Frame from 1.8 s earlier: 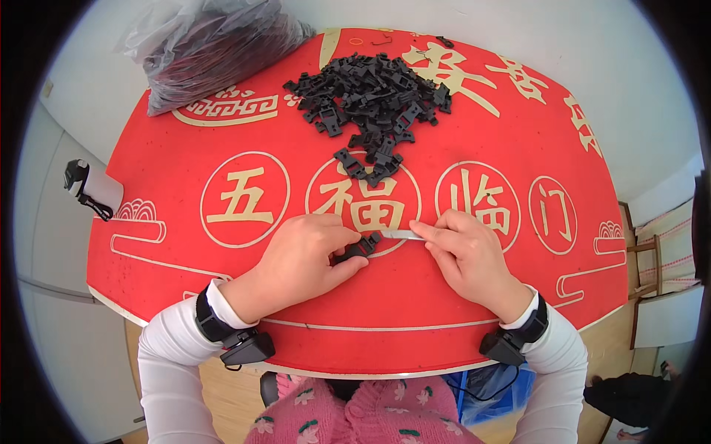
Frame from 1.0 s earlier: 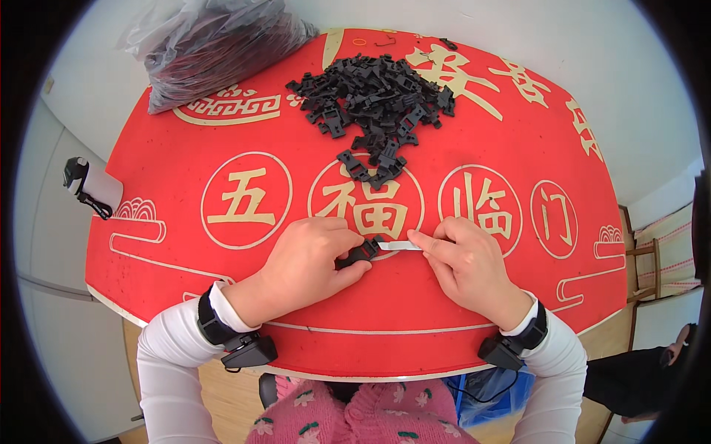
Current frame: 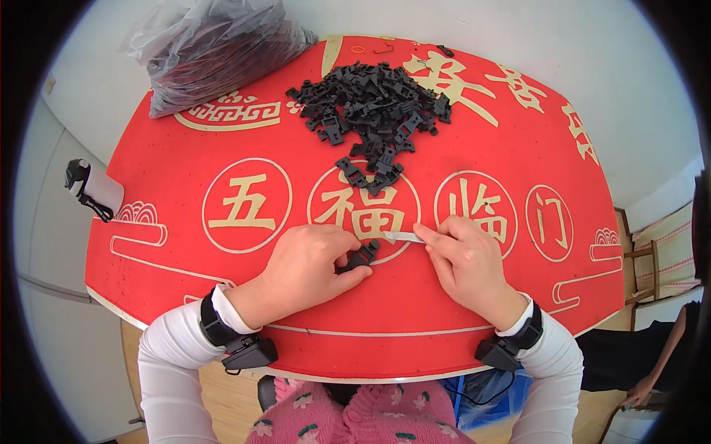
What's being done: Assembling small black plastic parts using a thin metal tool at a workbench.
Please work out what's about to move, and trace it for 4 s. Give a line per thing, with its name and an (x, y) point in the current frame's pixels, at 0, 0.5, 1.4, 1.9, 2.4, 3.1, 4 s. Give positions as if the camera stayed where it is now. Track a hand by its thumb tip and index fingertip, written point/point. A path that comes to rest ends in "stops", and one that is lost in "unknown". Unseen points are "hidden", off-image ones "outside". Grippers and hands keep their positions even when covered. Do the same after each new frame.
silver utility knife: (414, 238) (408, 252) (400, 255) stops
right hand: (434, 249)/(417, 230) (430, 265)/(412, 239) (423, 269)/(404, 247) (427, 268)/(404, 246) (426, 270)/(404, 248) (428, 275)/(408, 249) (424, 276)/(408, 249)

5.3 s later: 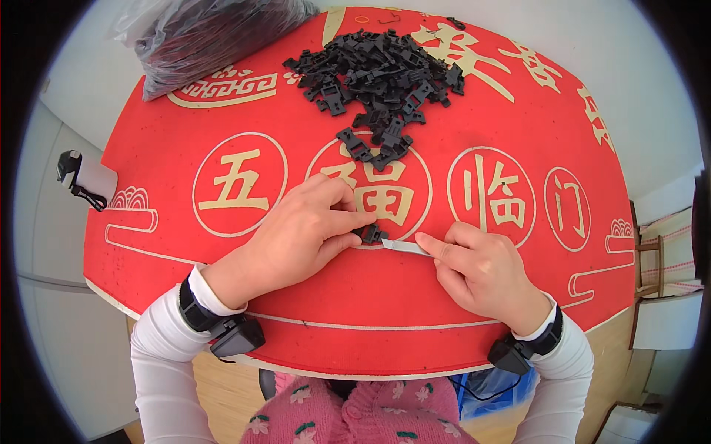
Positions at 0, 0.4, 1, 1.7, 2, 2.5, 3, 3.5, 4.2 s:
small black plastic part: (368, 233) (361, 231) (361, 224) (363, 225) (362, 225) (363, 225) (361, 225) (354, 226) (349, 234)
silver utility knife: (416, 249) (434, 220) (407, 241) (405, 246) (401, 247) (399, 248) (396, 252) (398, 243) (381, 244)
left hand: (350, 245)/(369, 220) (351, 239)/(363, 219) (357, 237)/(343, 237) (363, 238)/(351, 238) (362, 237)/(350, 239) (361, 239)/(349, 240) (358, 239)/(349, 238) (337, 237)/(335, 230) (336, 245)/(334, 236)
right hand: (445, 259)/(420, 240) (454, 236)/(435, 208) (422, 259)/(396, 222) (419, 261)/(393, 223) (413, 267)/(393, 225) (413, 267)/(390, 223) (411, 269)/(389, 223) (417, 270)/(397, 222) (413, 285)/(393, 239)

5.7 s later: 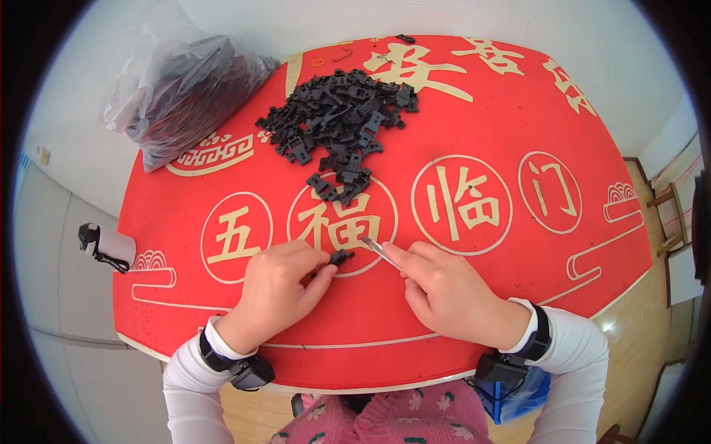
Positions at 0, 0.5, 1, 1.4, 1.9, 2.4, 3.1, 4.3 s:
small black plastic part: (337, 259) (327, 253) (348, 258) stops
left hand: (325, 270)/(322, 262) (321, 264)/(318, 247) (334, 268)/(331, 259) stops
right hand: (411, 285)/(384, 245) (410, 279)/(382, 244) (411, 274)/(382, 251) (413, 275)/(383, 253) (410, 278)/(382, 252) (405, 282)/(380, 254) (409, 283)/(380, 256) (406, 286)/(374, 257)

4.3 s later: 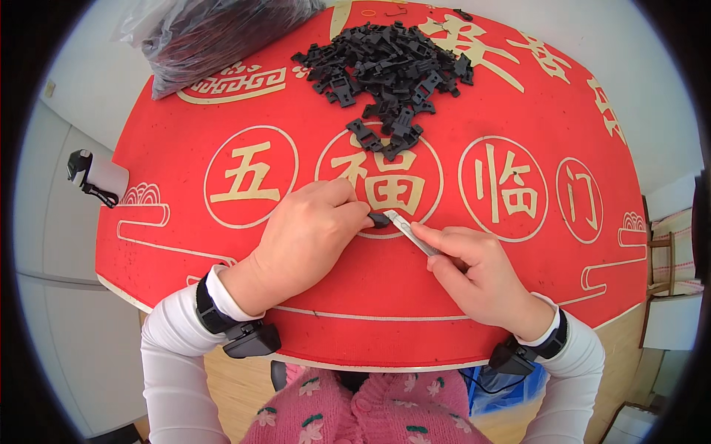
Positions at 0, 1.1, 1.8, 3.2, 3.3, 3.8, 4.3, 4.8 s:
small black plastic part: (378, 220) (365, 224) (365, 228) (366, 229) (366, 228) (367, 228) (351, 212) (336, 197)
silver utility knife: (418, 239) (423, 225) (414, 239) (408, 241) (408, 241) (421, 241) (452, 195) (435, 221)
left hand: (359, 223)/(358, 211) (356, 232)/(352, 224) (360, 235)/(354, 229) (366, 234)/(357, 232) (365, 234)/(357, 232) (365, 236)/(353, 233) (350, 212)/(349, 187) (319, 210)/(320, 189)
right hand: (437, 260)/(410, 223) (436, 247)/(419, 204) (430, 258)/(408, 222) (426, 263)/(405, 222) (424, 264)/(403, 223) (429, 245)/(401, 219) (457, 219)/(445, 173) (444, 244)/(428, 195)

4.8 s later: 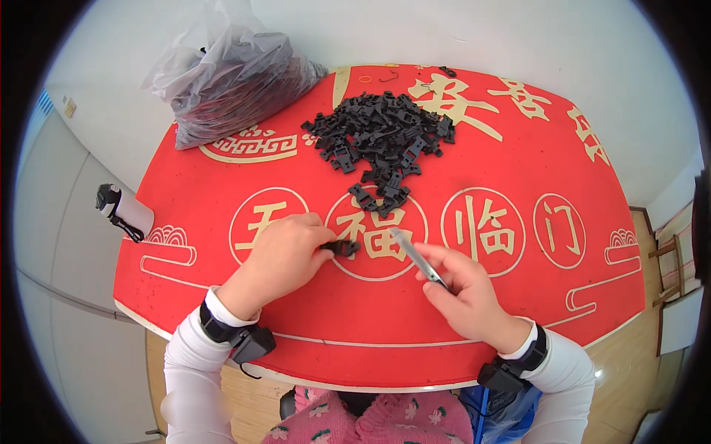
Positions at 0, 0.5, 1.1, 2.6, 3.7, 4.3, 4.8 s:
small black plastic part: (341, 248) (367, 262) (371, 262) (371, 266) (369, 265) (367, 258) (394, 298)
silver utility knife: (421, 263) (403, 275) (395, 269) (404, 258) (401, 263) (418, 264) (411, 273)
left hand: (327, 258)/(328, 240) (349, 271)/(349, 266) (355, 274)/(347, 275) (352, 279)/(353, 271) (352, 276)/(352, 270) (352, 263)/(355, 256) (378, 299)/(384, 289)
right hand: (430, 281)/(415, 243) (424, 295)/(402, 262) (428, 301)/(406, 269) (432, 294)/(415, 261) (434, 292)/(415, 256) (431, 282)/(416, 252) (410, 304)/(409, 292)

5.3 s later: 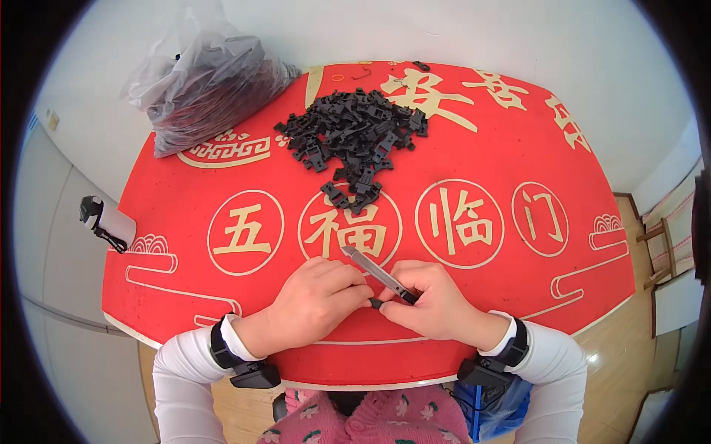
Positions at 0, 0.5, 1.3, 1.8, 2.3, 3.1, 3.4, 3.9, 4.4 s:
small black plastic part: (374, 302) (374, 291) (335, 250) (333, 251) (336, 254) (176, 196) (134, 280) (347, 313) (385, 274)
silver utility knife: (381, 275) (414, 228) (398, 244) (355, 248) (358, 251) (381, 252) (387, 241) (406, 229) (410, 244)
left hand: (359, 305)/(366, 293) (356, 297)/(364, 286) (334, 252)/(332, 247) (329, 255)/(322, 255) (329, 257)/(322, 257) (165, 208)/(165, 213) (129, 286)/(129, 289) (337, 320)/(329, 314) (369, 287)/(368, 278)
right hand: (386, 306)/(387, 301) (403, 262)/(404, 267) (408, 259)/(396, 227) (389, 284)/(368, 245) (392, 289)/(368, 250) (395, 268)/(373, 237) (396, 261)/(382, 236) (396, 265)/(397, 259) (392, 275)/(394, 268)

